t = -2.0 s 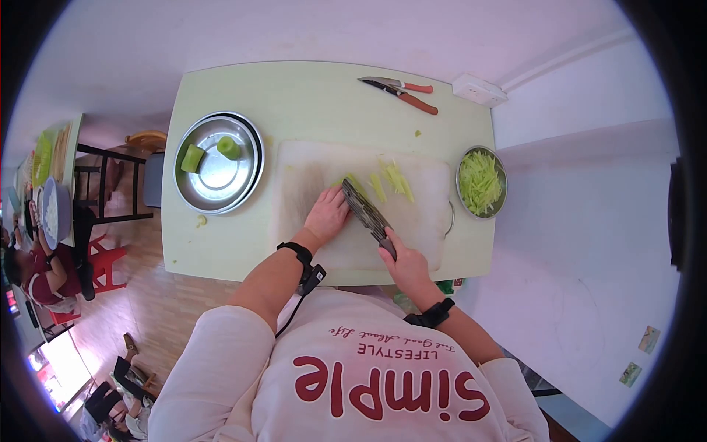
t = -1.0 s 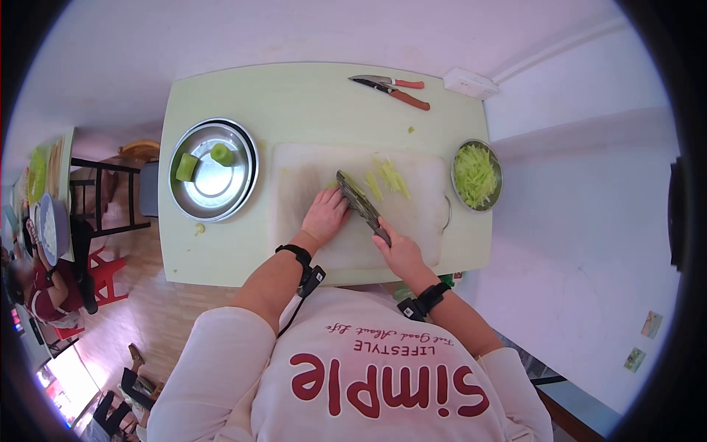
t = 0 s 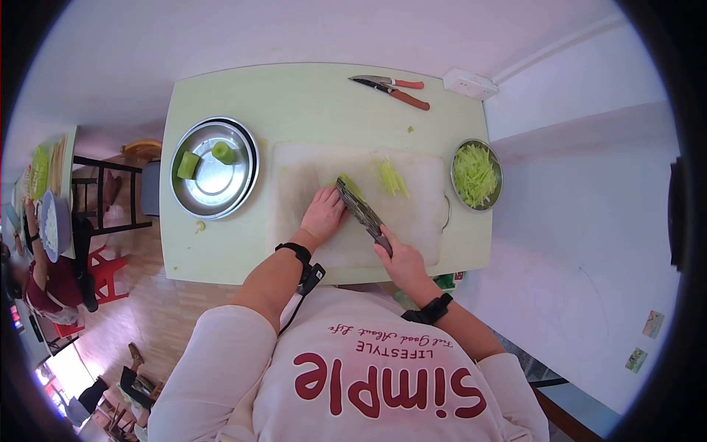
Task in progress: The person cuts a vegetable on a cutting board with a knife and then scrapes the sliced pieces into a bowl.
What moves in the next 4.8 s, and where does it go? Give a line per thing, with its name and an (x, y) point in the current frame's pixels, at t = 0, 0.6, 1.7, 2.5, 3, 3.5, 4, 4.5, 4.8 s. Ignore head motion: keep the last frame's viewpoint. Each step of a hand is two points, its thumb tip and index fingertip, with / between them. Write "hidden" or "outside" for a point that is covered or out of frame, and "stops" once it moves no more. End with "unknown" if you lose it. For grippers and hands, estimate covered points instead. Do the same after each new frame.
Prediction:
right hand: (377, 248)/(384, 229) (372, 244)/(382, 224) (377, 245)/(384, 228) (370, 243)/(379, 224) (369, 242)/(378, 224) (372, 230)/(377, 215) (375, 240)/(381, 223) (368, 246)/(378, 226) (367, 246)/(377, 226)

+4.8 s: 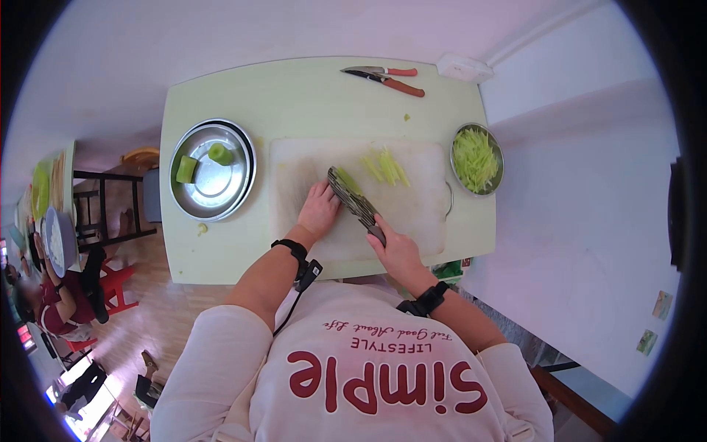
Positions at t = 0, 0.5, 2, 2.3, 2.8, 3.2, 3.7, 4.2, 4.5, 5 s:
right hand: (369, 238)/(378, 217) (366, 238)/(376, 216) (364, 232)/(375, 214) (369, 223)/(375, 207) (365, 236)/(375, 217) (363, 235)/(374, 216) (365, 231)/(375, 214) (371, 238)/(379, 221) (367, 239)/(377, 221) (363, 234)/(374, 216)

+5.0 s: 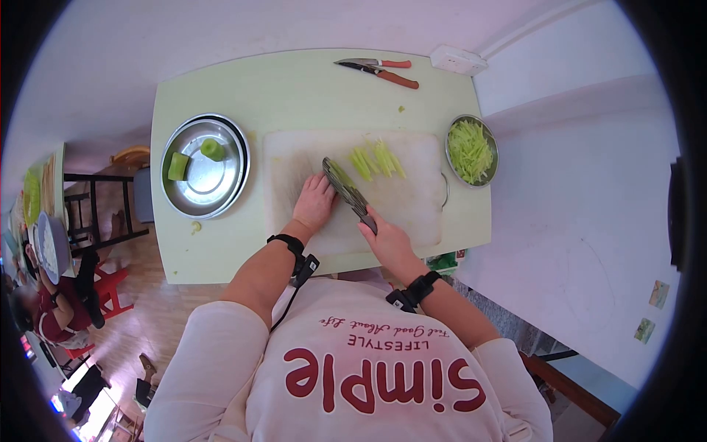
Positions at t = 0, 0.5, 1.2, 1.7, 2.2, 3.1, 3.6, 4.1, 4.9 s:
dark-handled kitchen cleaver: (350, 193) (367, 185) (348, 199) (347, 197) (346, 189) (357, 191) (349, 198) (346, 197) (369, 177)
right hand: (361, 227)/(371, 209) (375, 216)/(377, 211) (360, 232)/(370, 211) (357, 230)/(368, 210) (356, 219)/(364, 202) (370, 219)/(373, 214) (361, 230)/(369, 213) (358, 230)/(368, 211) (373, 208)/(374, 204)

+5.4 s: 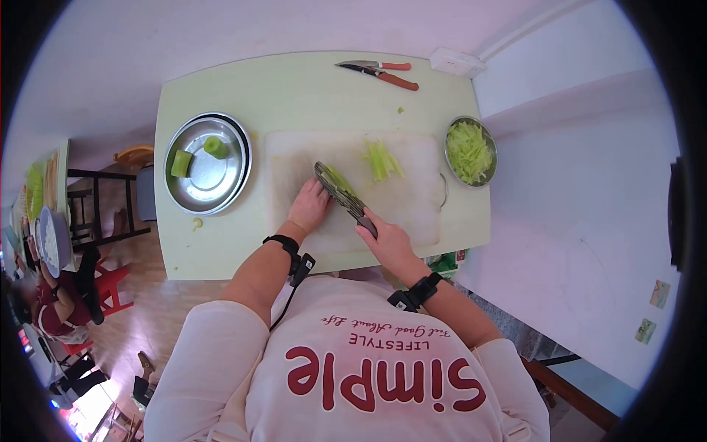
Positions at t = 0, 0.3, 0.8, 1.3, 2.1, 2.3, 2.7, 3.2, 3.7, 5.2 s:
dark-handled kitchen cleaver: (346, 198) (345, 198) (344, 195) (343, 188) (350, 188) (344, 195) (341, 194) (341, 187) (351, 174) (335, 183)
right hand: (358, 230)/(367, 211) (356, 229)/(366, 210) (357, 226)/(364, 209) (355, 217)/(362, 203) (365, 214)/(366, 207) (357, 223)/(363, 207) (353, 225)/(361, 207) (352, 215)/(358, 201) (363, 201)/(364, 206) (348, 213)/(354, 197)

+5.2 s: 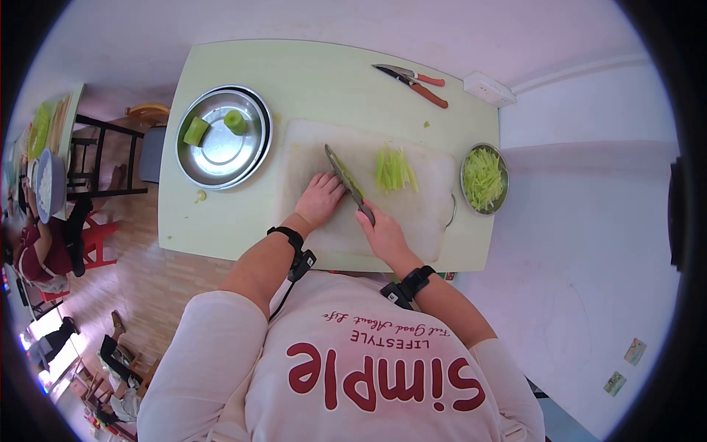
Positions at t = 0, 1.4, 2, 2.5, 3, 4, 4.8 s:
right hand: (358, 216)/(366, 201) (364, 213)/(368, 204) (363, 201)/(365, 201) (365, 208)/(368, 205) stops

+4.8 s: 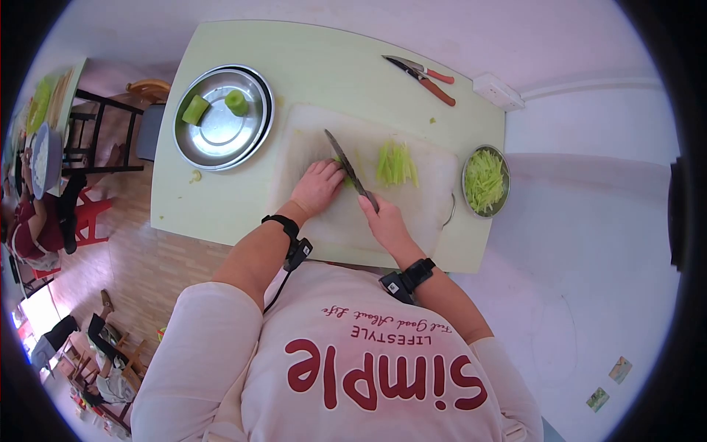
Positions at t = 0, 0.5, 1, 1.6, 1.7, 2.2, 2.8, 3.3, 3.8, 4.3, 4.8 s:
right hand: (361, 199)/(364, 195) (362, 196)/(362, 200) (361, 199)/(363, 199) (361, 198)/(362, 203) (360, 198)/(362, 202) (364, 195)/(362, 204) (361, 200)/(362, 204) (360, 199)/(363, 203) (364, 198)/(366, 198) (373, 191)/(366, 198) (364, 199)/(365, 205)

